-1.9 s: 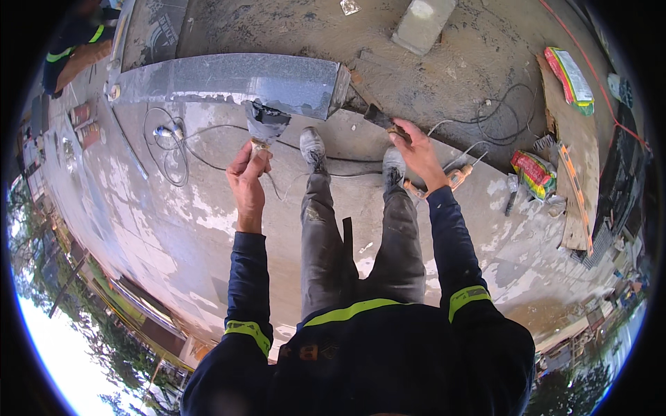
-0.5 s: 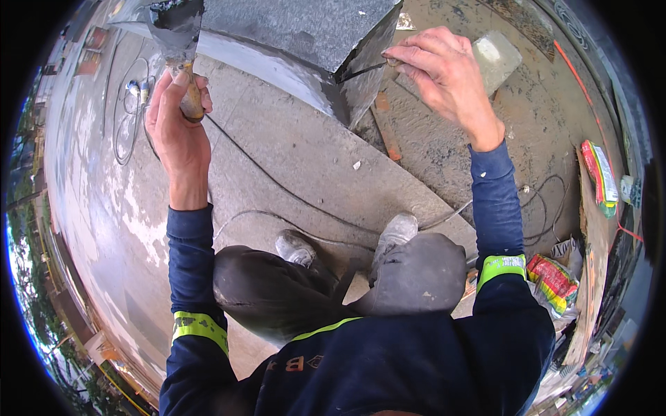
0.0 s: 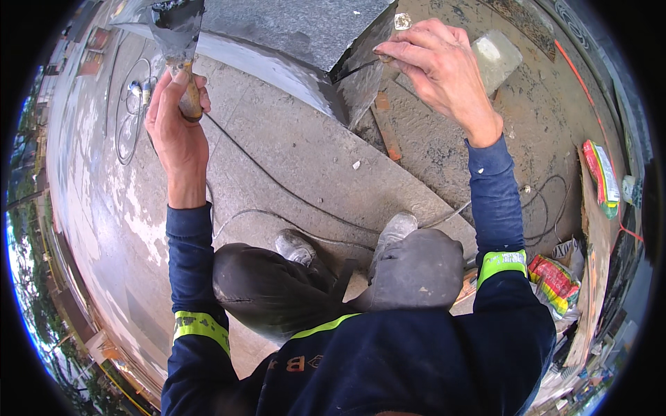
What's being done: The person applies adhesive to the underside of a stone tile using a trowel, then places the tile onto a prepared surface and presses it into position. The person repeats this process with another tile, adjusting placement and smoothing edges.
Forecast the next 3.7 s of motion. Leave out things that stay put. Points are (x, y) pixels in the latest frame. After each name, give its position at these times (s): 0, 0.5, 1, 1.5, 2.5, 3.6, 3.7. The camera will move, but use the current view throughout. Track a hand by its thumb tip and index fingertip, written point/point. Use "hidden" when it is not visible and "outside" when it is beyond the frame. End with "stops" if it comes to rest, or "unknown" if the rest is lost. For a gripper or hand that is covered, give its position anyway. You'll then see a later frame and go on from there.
narrow putty knife with wooden handle: (375, 61) (375, 56) (376, 55) (385, 47) (392, 34) (411, 26) (412, 25)
right hand: (402, 63)/(380, 47) (401, 59)/(389, 44) (399, 60)/(391, 45) (406, 55)/(397, 37) (417, 43)/(410, 25) (425, 36)/(424, 19) (425, 35)/(425, 19)

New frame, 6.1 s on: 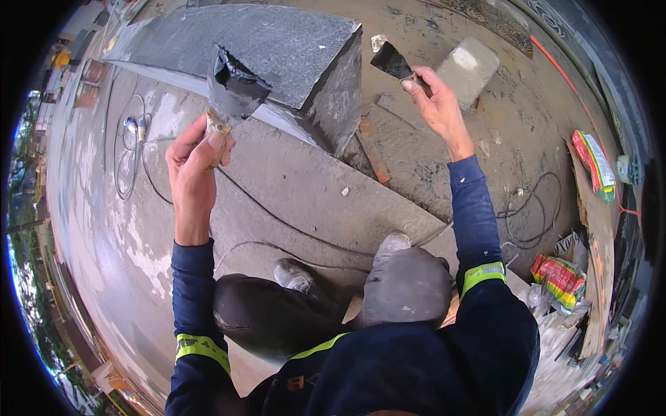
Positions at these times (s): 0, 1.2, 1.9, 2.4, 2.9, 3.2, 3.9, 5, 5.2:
wide putty knife loaded with black adhesive: (229, 107) (225, 90) (241, 91) (210, 90) (207, 96) stops
narrow putty knife with wooden handle: (403, 72) (429, 44) (333, 53) (400, 63) (368, 61) (359, 59) (352, 64) (360, 60) (361, 63)
left hand: (211, 140)/(220, 111) (209, 128)/(216, 106) (230, 122)/(216, 100) (202, 123)/(187, 105) (200, 121)/(184, 104) (199, 124)/(186, 107) stops
right hand: (406, 80)/(406, 70) (443, 57)/(431, 52) (381, 78)/(341, 51) (398, 82)/(403, 61) (358, 78)/(371, 59) (349, 76)/(362, 56) (344, 83)/(354, 65) (353, 74)/(363, 57) (355, 79)/(364, 58)

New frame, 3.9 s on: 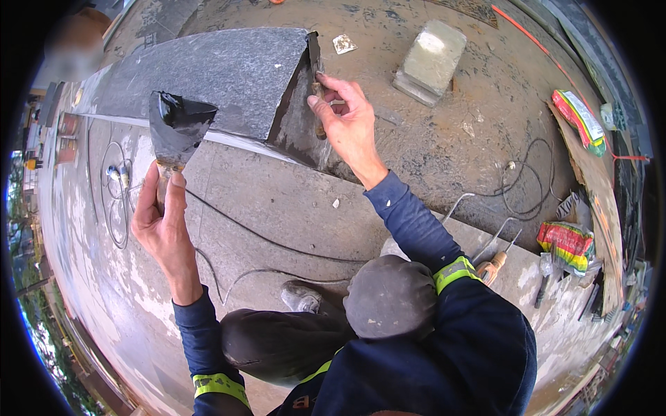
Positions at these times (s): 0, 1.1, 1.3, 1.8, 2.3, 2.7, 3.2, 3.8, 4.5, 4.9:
wide putty knife loaded with black adhesive: (175, 148) (174, 150) (174, 150) (176, 148) (190, 138) (263, 145) (235, 110) (90, 97) hidden hidden
narrow putty knife with wooden handle: (315, 79) (322, 74) (325, 76) (321, 90) (347, 106) (332, 99) (400, 8) outside hidden hidden
left hand: (173, 176)/(159, 161) (174, 177)/(159, 163) (174, 176)/(158, 163) (175, 174)/(160, 159) (183, 170)/(169, 150) (249, 179)/(240, 151) (226, 157)/(214, 129) (75, 133)/(96, 109) unknown
right hand: (312, 101)/(318, 79) (319, 90)/(325, 69) (322, 94)/(326, 70) (324, 115)/(323, 89) (357, 128)/(348, 106) (378, 114)/(349, 99) (418, 17)/(411, 3) outside unknown

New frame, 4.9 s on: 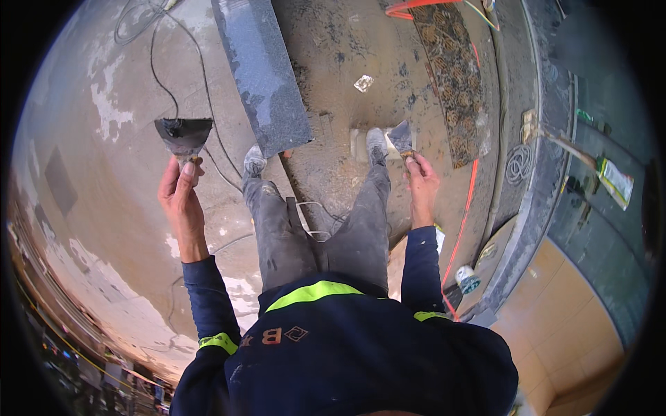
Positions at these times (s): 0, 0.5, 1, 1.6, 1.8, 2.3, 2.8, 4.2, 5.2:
wide putty knife loaded with black adhesive: (185, 149) (343, 231) (359, 234) (367, 225) (371, 216) (368, 213) (366, 210) (368, 200) (356, 244)
narrow putty knife with wooden handle: (406, 150) (403, 116) (338, 124) (306, 129) (306, 131) (307, 130) (310, 126) (374, 181) (378, 189)
left hand: (188, 167)/(187, 149) (351, 245)/(341, 236) (365, 244)/(357, 239) (374, 234)/(368, 231) (378, 224)/(372, 221) (375, 221)/(369, 218) (374, 218)/(367, 215) (372, 212)/(367, 207) (365, 251)/(358, 244)
right hand: (409, 159)/(411, 153) (412, 119)/(413, 111) (344, 125)/(340, 112) (310, 129)/(305, 117) (309, 131)/(303, 118) (311, 131)/(306, 118) (315, 128)/(310, 114) (381, 185)/(374, 178) (386, 196)/(381, 186)

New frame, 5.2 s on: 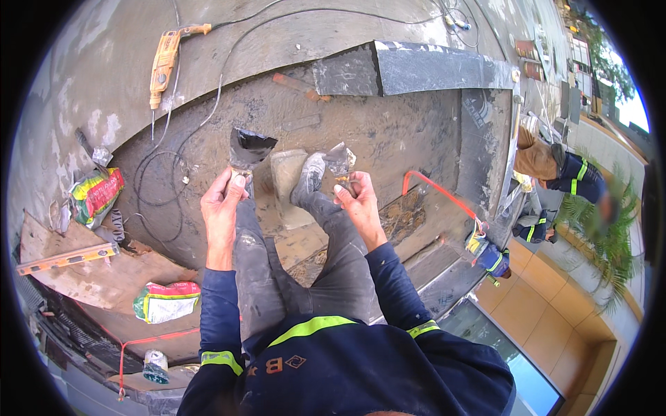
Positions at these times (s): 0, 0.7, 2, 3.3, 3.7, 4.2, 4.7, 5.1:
wide putty knife loaded with black adhesive: (245, 159) (231, 168) (303, 68) (308, 59) stops
narrow putty knife with wooden handle: (342, 174) (330, 161) (442, 39) (386, 40) stops
left hand: (239, 180)/(235, 166) (224, 185)/(222, 172) (297, 80)/(291, 78) (309, 64)/(301, 69) stops
right hand: (337, 187)/(346, 178) (330, 174)/(333, 160) (453, 47)/(448, 37) (385, 33)/(395, 38) stops

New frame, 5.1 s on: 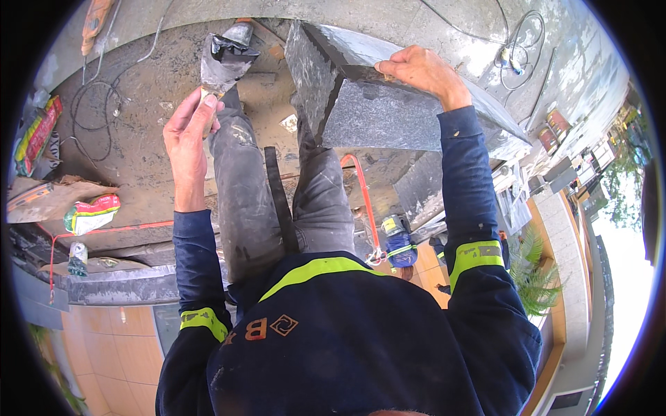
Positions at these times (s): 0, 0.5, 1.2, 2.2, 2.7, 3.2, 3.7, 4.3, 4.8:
wide putty knife loaded with black adhesive: (220, 75) (219, 73) (242, 78) (260, 78) (253, 74) (198, 86) (159, 41) (501, 279) (458, 298)
narrow putty knife with wooden handle: (376, 73) (378, 75) (397, 71) (379, 75) (398, 64) (410, 46) (395, 171) (395, 266) (424, 301)
left hand: (209, 100)/(208, 87) (207, 98)/(206, 83) (229, 100)/(229, 81) (246, 99)/(250, 81) (237, 97)/(240, 78) (177, 111)/(185, 89) (133, 84)/(151, 44) (464, 296)/(475, 271) (435, 308)/(442, 293)
right hand: (379, 67)/(392, 70) (382, 67)/(395, 70) (399, 64)/(406, 80) (385, 67)/(395, 70) (397, 54)/(407, 57) (414, 54)/(402, 58) (389, 191)/(378, 177) (391, 271)/(391, 258) (417, 307)/(414, 299)

